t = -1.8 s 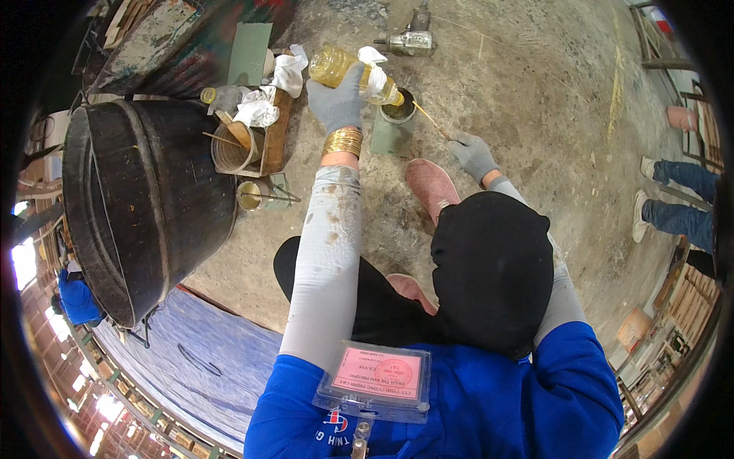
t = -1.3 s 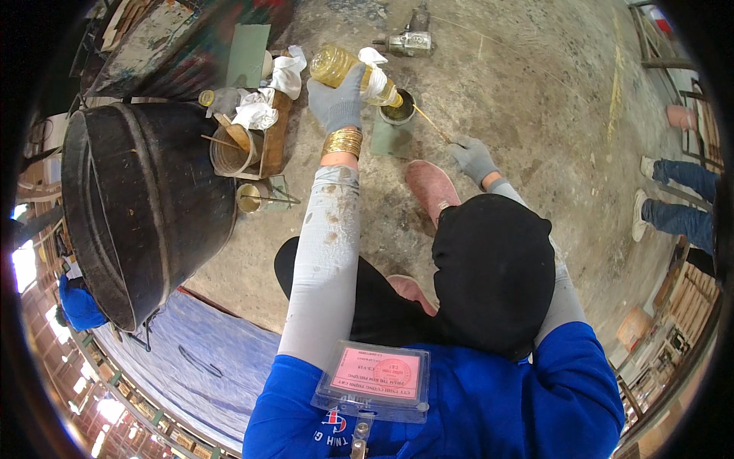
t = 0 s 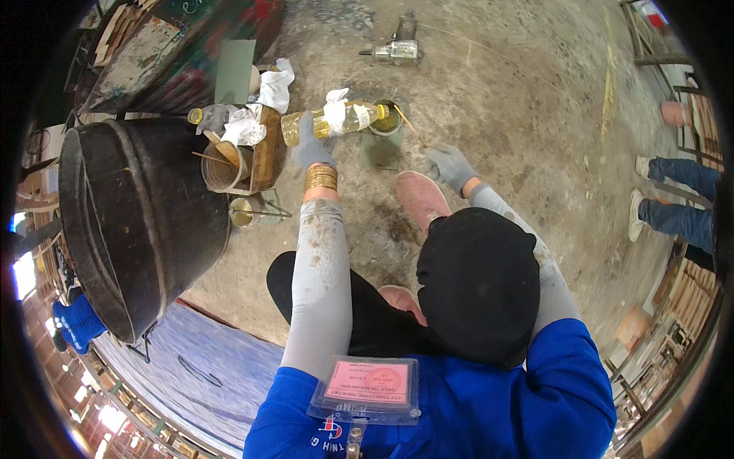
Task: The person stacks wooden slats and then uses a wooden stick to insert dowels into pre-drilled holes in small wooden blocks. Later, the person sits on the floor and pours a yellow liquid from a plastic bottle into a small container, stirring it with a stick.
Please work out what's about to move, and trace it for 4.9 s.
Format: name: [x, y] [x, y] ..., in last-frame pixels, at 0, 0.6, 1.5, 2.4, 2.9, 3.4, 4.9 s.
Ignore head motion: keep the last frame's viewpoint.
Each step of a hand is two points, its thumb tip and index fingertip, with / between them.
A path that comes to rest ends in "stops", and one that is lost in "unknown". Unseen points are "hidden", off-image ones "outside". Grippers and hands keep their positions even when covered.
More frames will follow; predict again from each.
plastic bottle of yellow liquid: [334, 120] [343, 108] [353, 103] [345, 114] [349, 111] [349, 109] [353, 104]
wooden stirring stick: [413, 129] [414, 132] [417, 133] [418, 123] [363, 61] [381, 35] [400, 102]
white cloth strip: [335, 109] [361, 92] [377, 85] [371, 91] [378, 83] [375, 86] [392, 113]
left hand: [306, 114]/[308, 118] [349, 105]/[320, 99] [367, 105]/[337, 90] [350, 122]/[329, 103] [366, 122]/[336, 100] [364, 118]/[335, 100] [371, 107]/[342, 92]
right hand: [426, 150]/[422, 155] [426, 151]/[421, 155] [429, 153]/[426, 156] [430, 144]/[428, 147] [372, 86]/[375, 93] [391, 81]/[385, 82] [408, 138]/[402, 136]

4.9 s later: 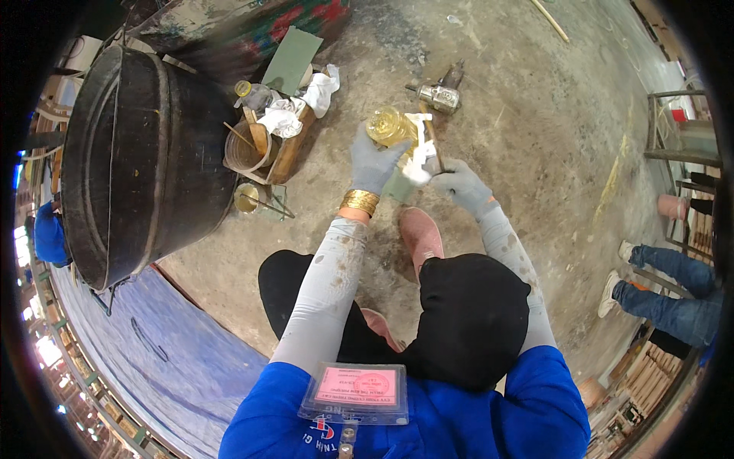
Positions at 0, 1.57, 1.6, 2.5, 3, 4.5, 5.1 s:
plastic bottle of yellow liquid: [392, 132] [409, 149] [407, 150] [399, 133] [361, 134] [364, 162] [348, 174]
wooden stirring stick: [435, 145] [392, 17] [386, 13] [408, 46] [435, 167] [442, 119] [304, 41]
white cloth strip: [421, 151] [364, 85] [361, 80] [368, 77] stops
left hand: [408, 141]/[385, 118] [424, 165]/[410, 130] [419, 167]/[405, 133] [409, 146]/[388, 121] [354, 127]/[333, 120] [333, 164]/[348, 168] [318, 185]/[333, 185]
right hand: [433, 179]/[427, 175] [384, 46]/[380, 53] [373, 43]/[369, 51] [436, 71]/[431, 69] [447, 191]/[444, 193] [465, 143]/[464, 138] [324, 49]/[313, 37]

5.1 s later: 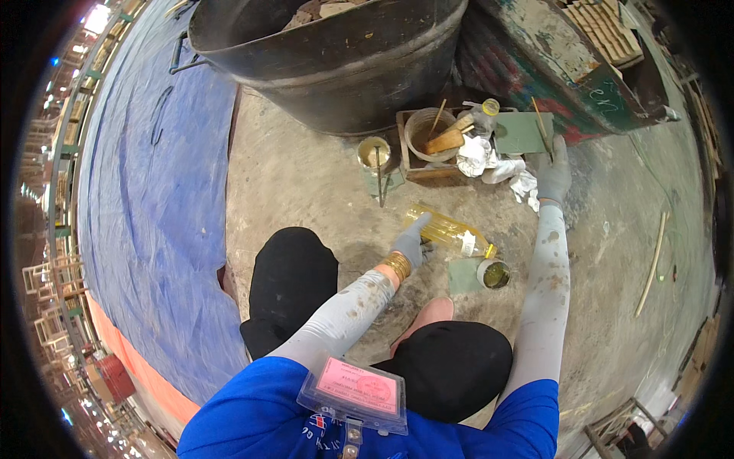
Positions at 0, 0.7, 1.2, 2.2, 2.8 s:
plastic bottle of yellow liquid: [450, 232] [455, 236] [499, 219] [577, 155] [580, 157]
wooden stirring stick: [542, 129] [604, 235] [602, 216] [542, 353] [543, 345]
white cup on a green square base: [523, 133] [567, 209] [583, 186] stops
left hand: [426, 213]/[430, 223] [431, 217]/[435, 227] [474, 202]/[478, 208] [588, 162]/[571, 137] [593, 153]/[579, 139]
right hand: [544, 151]/[549, 134] [581, 230]/[579, 227] [593, 210]/[595, 208] [526, 348]/[525, 343] [524, 340]/[523, 335]

